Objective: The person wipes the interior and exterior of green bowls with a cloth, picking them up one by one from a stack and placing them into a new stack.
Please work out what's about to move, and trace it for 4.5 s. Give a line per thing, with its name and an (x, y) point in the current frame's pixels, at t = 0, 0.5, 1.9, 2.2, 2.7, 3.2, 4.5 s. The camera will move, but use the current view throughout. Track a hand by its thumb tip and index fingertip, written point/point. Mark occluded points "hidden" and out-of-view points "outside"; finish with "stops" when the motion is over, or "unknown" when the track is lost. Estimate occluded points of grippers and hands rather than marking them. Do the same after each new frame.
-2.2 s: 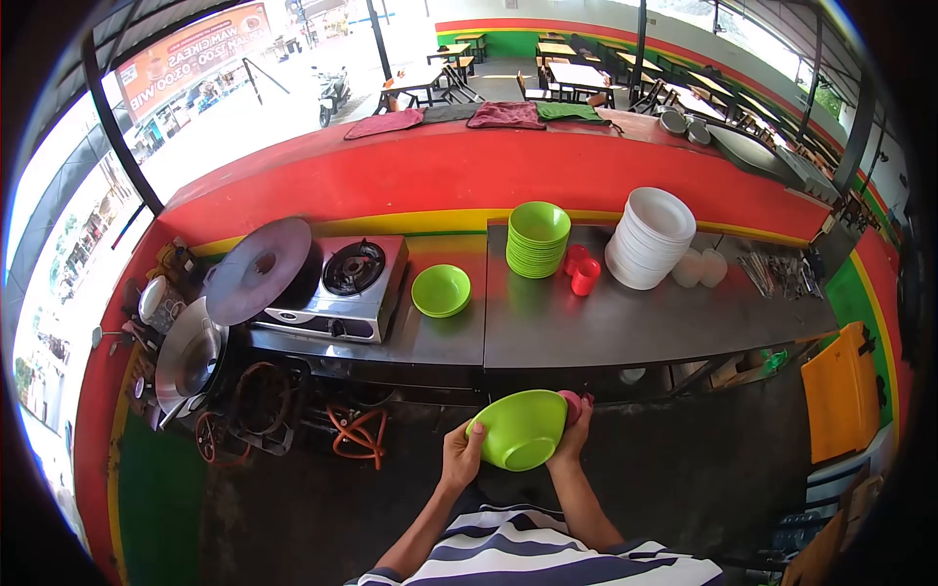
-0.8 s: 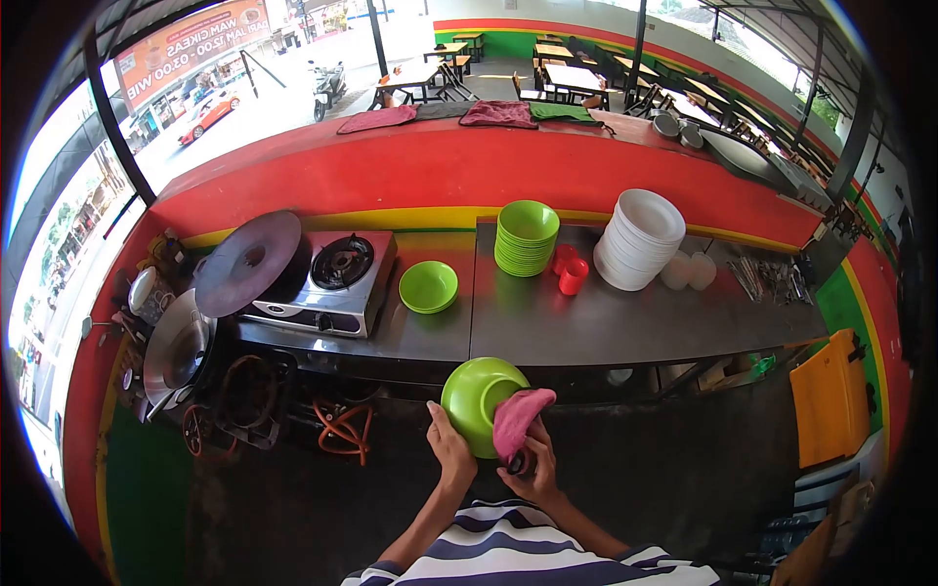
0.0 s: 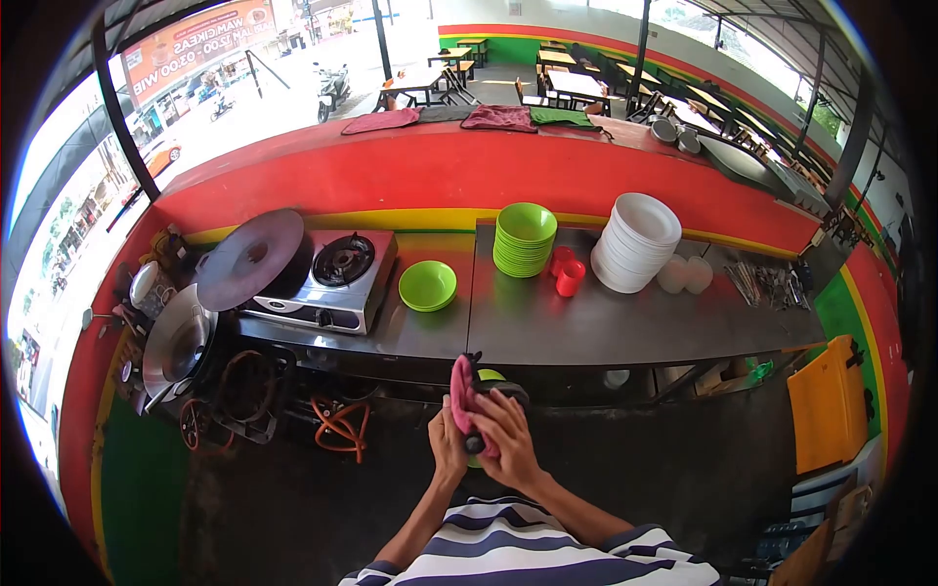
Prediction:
pink cloth: (467, 398) (495, 398) (514, 367) (472, 316) (443, 315) (450, 311) (472, 273)
green plastic bowl: (485, 384) (488, 446) (481, 397) (437, 345) (403, 308) (413, 306) (428, 287)
left hand: (445, 398)/(471, 417) (470, 408)/(480, 429) (439, 381)/(468, 374) (400, 331)/(410, 325) (374, 299)/(377, 293) (390, 302)/(385, 294) (412, 293)/(395, 292)
right hand: (476, 446)/(471, 416) (493, 412)/(502, 382) (547, 360)/(530, 353) (477, 322)/(477, 316) (445, 314)/(448, 314) (455, 304)/(457, 306) (480, 263)/(480, 266)

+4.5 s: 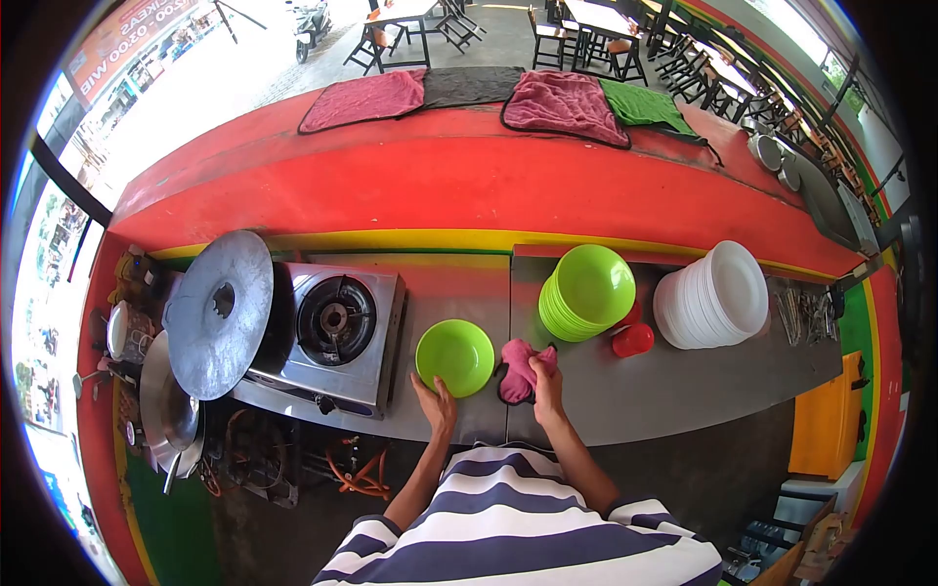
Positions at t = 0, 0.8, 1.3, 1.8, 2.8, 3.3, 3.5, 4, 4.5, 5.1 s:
pink cloth: (520, 369) (611, 334) (607, 343) (640, 380) (637, 468) (639, 471) (662, 456) (629, 481) (604, 518) (603, 515)
green plastic bowl: (595, 286) (595, 281) (613, 276) (585, 367) (629, 487) (652, 483) (644, 494) (628, 501) (603, 496) (615, 499)
left hand: (435, 377)/(412, 370) (576, 297)/(550, 274) (590, 287)/(575, 264) (536, 375)/(536, 356) (609, 483)/(597, 463) (621, 479)/(611, 461) (632, 484)/(624, 464) (603, 493)/(598, 475) (563, 497)/(556, 478) (581, 495)/(570, 477)
right hand: (533, 358)/(530, 353) (627, 318)/(631, 304) (624, 325)/(615, 313) (650, 385)/(648, 363) (616, 495)/(620, 475) (656, 454)/(647, 445) (678, 447)/(671, 436) (617, 506)/(619, 490) (598, 543)/(596, 527) (586, 538)/(590, 526)

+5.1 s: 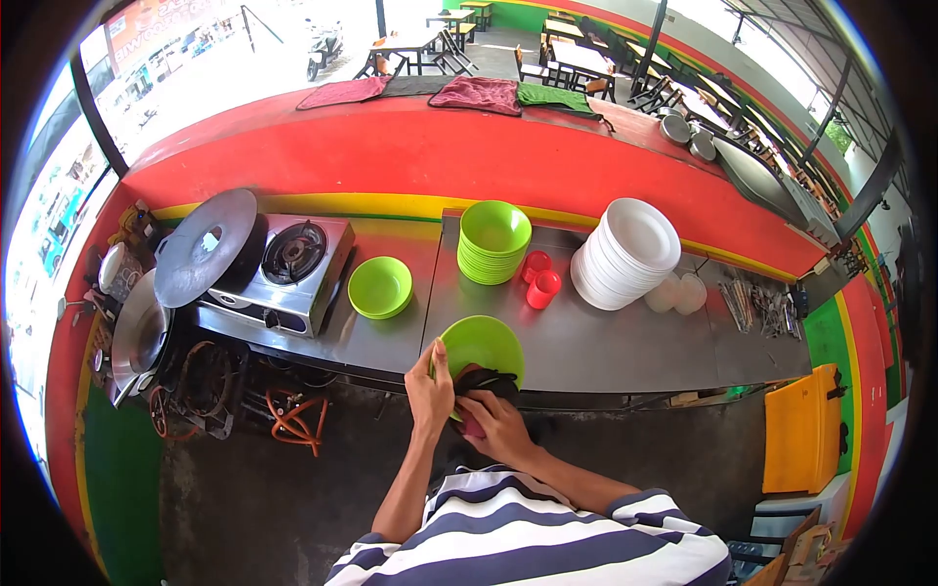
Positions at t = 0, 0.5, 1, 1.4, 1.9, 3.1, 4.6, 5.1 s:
pink cloth: (478, 398) (484, 398) (482, 401) (488, 394) (486, 396) (459, 418) (491, 306) (518, 273)
green plastic bowl: (479, 360) (473, 357) (478, 357) (474, 353) (476, 356) (461, 366) (485, 358) (474, 281)
left hand: (440, 343)/(439, 340) (451, 370)/(446, 335) (464, 374)/(447, 341) (462, 376)/(446, 337) (461, 368)/(444, 332) (442, 384)/(430, 341) (469, 316)/(477, 333) (453, 284)/(472, 278)
right hand: (465, 433)/(460, 402) (470, 422)/(469, 396) (465, 427)/(474, 395) (470, 418)/(478, 389) (476, 426)/(484, 394) (450, 450)/(449, 410) (499, 320)/(491, 294) (507, 312)/(513, 275)

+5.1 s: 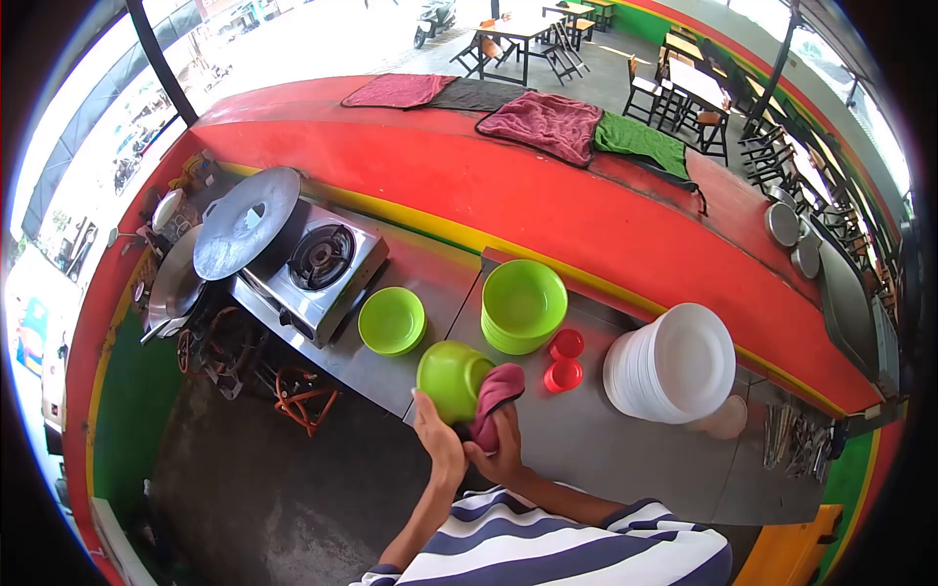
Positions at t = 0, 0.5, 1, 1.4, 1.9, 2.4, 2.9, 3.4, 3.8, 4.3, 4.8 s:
pink cloth: (497, 400) (507, 379) (480, 381) (392, 357) (411, 363) (407, 352) (432, 383) (507, 358) (525, 357) (553, 352) (553, 334)
green plastic bowl: (454, 381) (504, 424) (426, 395) (365, 387) (377, 349) (384, 332) (390, 317) stops
green plastic bowl: (525, 297) (525, 297) (525, 297) (525, 297) (525, 297) (525, 297) (525, 297) (525, 297) (525, 299) (515, 282) (523, 332)
left hand: (415, 393)/(447, 384) (497, 417)/(481, 438) (364, 379)/(379, 405) (331, 375)/(358, 365) (347, 339)/(351, 323) (357, 332)/(352, 320) (365, 331)/(360, 325) (440, 306)/(433, 289) (505, 307)/(490, 285) (486, 279)/(482, 266) (502, 328)/(507, 311)
right hand: (465, 440)/(488, 401) (524, 366)/(507, 362) (496, 356)/(467, 360) (410, 348)/(401, 348) (420, 343)/(419, 344) (419, 334)/(418, 329) (454, 370)/(445, 363) (523, 345)/(533, 337) (540, 346)/(543, 337) (565, 340)/(559, 333) (518, 356)/(543, 313)

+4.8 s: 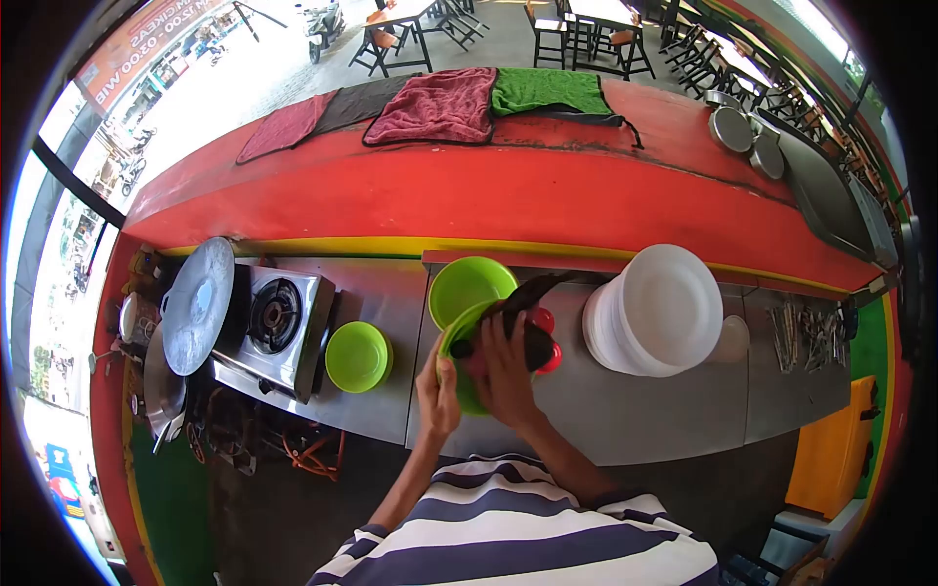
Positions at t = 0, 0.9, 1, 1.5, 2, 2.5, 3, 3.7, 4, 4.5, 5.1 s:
pink cloth: (506, 337) (431, 562) (427, 559) (413, 573) (394, 574) (409, 564) (418, 560) (425, 574) (423, 569) (414, 569) (455, 564)
green plastic bowl: (469, 352) (432, 538) (428, 543) (381, 558) (368, 555) (385, 546) (386, 546) (417, 553) (403, 564) (388, 564) (411, 561)
left hand: (444, 356)/(448, 331) (402, 537)/(403, 516) (396, 545)/(401, 524) (357, 558)/(359, 537) (359, 557)/(347, 533) (387, 554)/(360, 527) (391, 560)/(364, 525) (401, 554)/(398, 528) (378, 559)/(381, 533) (368, 564)/(374, 537) (360, 540)/(385, 530)
right hand: (478, 370)/(486, 320) (422, 565)/(417, 532) (425, 555)/(419, 523) (421, 583)/(391, 571) (386, 584)/(371, 564) (396, 574)/(387, 554) (408, 570)/(396, 552) (411, 580)/(404, 561) (425, 577)/(407, 571) (417, 577)/(398, 572) (436, 573)/(421, 558)

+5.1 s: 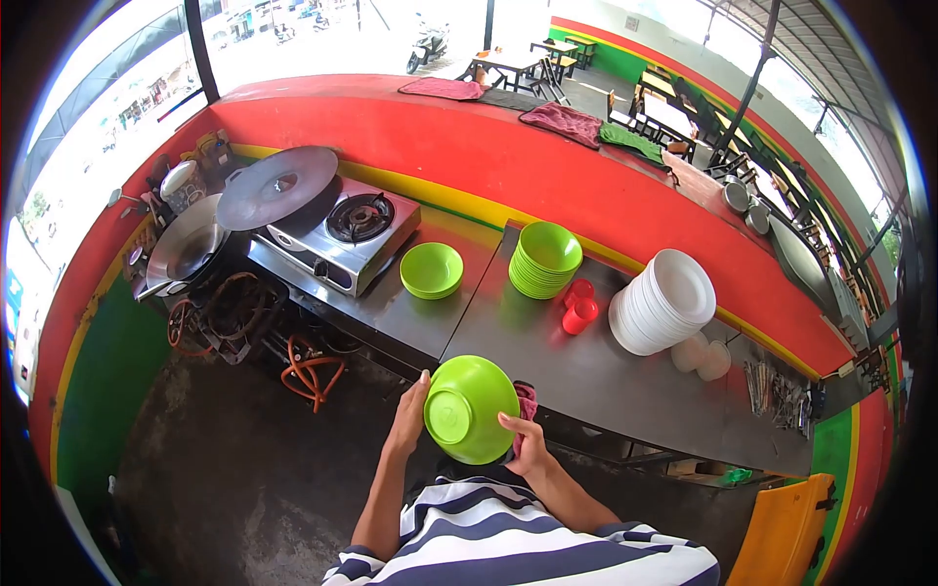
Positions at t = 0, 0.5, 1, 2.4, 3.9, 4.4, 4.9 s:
pink cloth: (525, 406) (506, 379) (501, 390) (550, 391) (569, 277) (522, 265) (484, 283)
green plastic bowl: (471, 409) (467, 421) (450, 398) (493, 388) (546, 281) (494, 282) (440, 273)
left hand: (424, 373)/(444, 380) (426, 383)/(448, 391) (397, 374)/(422, 378) (432, 374)/(448, 400) (524, 275)/(518, 308) (443, 273)/(456, 276) (413, 269)/(414, 264)
right hand: (502, 416)/(485, 402) (507, 396)/(493, 381) (499, 389)/(504, 361) (564, 380)/(542, 370) (574, 260)/(555, 260) (528, 254)/(519, 254) (469, 276)/(479, 266)

